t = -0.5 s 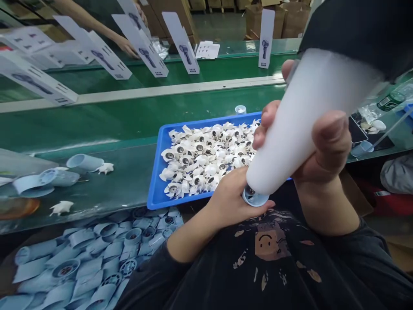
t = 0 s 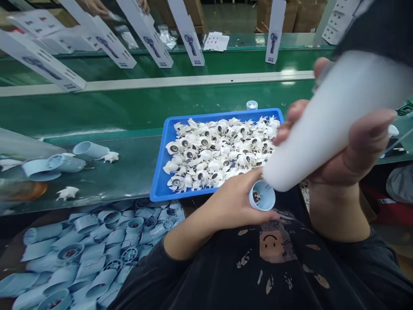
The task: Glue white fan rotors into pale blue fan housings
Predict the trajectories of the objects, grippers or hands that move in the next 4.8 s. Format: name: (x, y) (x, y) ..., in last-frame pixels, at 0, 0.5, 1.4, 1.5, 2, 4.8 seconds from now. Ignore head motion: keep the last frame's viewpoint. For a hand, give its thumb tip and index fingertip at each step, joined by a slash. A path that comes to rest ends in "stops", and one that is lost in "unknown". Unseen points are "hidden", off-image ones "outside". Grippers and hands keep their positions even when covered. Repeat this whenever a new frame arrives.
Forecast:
white glue bottle with green and black cap: (336, 112) (341, 114) (348, 117) (348, 117) (348, 117) (349, 135)
pale blue fan housing: (262, 195) (217, 165) (216, 179) (221, 179) (217, 179) (86, 149)
white fan rotor: hidden hidden (226, 166) (221, 174) (206, 179) hidden
left hand: (273, 209)/(269, 177) (223, 171)/(210, 156) (218, 189)/(205, 164) (224, 187)/(215, 168) (218, 180)/(208, 165) (211, 196)/(228, 174)

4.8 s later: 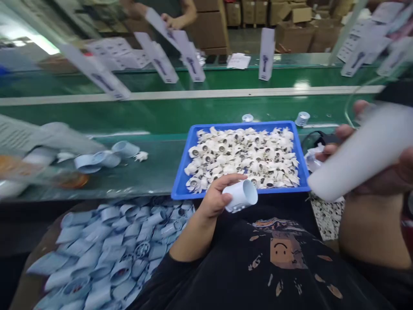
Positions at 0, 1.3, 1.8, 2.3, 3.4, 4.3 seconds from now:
white glue bottle with green and black cap: (365, 151) (347, 127) (340, 126) (386, 108) stops
pale blue fan housing: (240, 195) (287, 198) (283, 195) (234, 167) (249, 190) (254, 185)
left hand: (230, 199)/(244, 181) (302, 204)/(295, 189) (295, 203)/(289, 180) (243, 173)/(235, 157) (255, 190)/(258, 174) (262, 196)/(259, 170)
right hand: outside/(342, 101) (337, 133)/(340, 126) (332, 120)/(326, 118) (277, 169)/(274, 163) (252, 188)/(249, 186) (251, 198)/(252, 182)

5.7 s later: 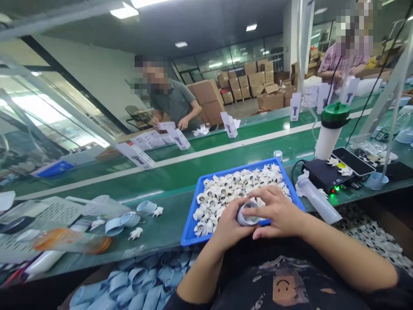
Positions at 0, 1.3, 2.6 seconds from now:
pale blue fan housing: (248, 214) (124, 225) (133, 208)
left hand: (257, 223)/(249, 204) (141, 219)/(123, 211) (204, 217)/(227, 198)
right hand: (250, 235)/(245, 211) (285, 223)/(274, 215) (268, 226)/(259, 221)

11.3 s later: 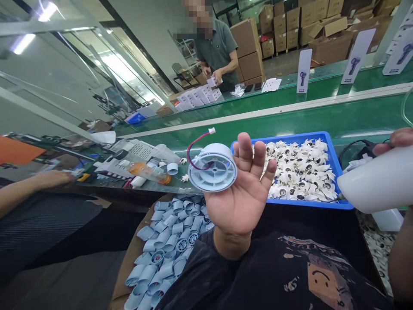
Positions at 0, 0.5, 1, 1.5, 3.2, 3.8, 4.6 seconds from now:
white glue bottle with green and black cap: hidden hidden outside outside (395, 130) stops
pale blue fan housing: (212, 168) (217, 166) (273, 184) (255, 183) (263, 177) (253, 173) (268, 200)
white fan rotor: hidden hidden hidden hidden hidden (279, 181) (272, 195)
left hand: (226, 164)/(249, 130) (213, 162)/(253, 136) (286, 198)/(276, 165) (266, 193)/(259, 172) (272, 184)/(262, 167) (262, 178)/(253, 163) (273, 203)/(273, 186)

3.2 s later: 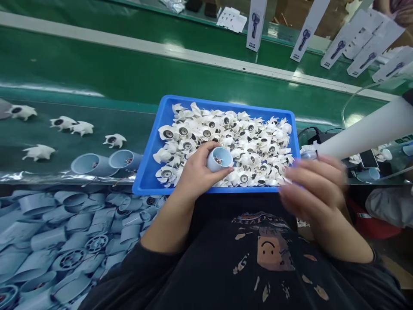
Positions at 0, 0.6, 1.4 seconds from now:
pale blue fan housing: (220, 160) (206, 156) (227, 194)
white fan rotor: hidden (239, 164) (233, 186)
left hand: (233, 169)/(220, 147) (221, 164)/(206, 140) (234, 196)/(237, 177)
right hand: (265, 158)/(264, 148) (239, 166)/(239, 164) (228, 194)/(229, 193)

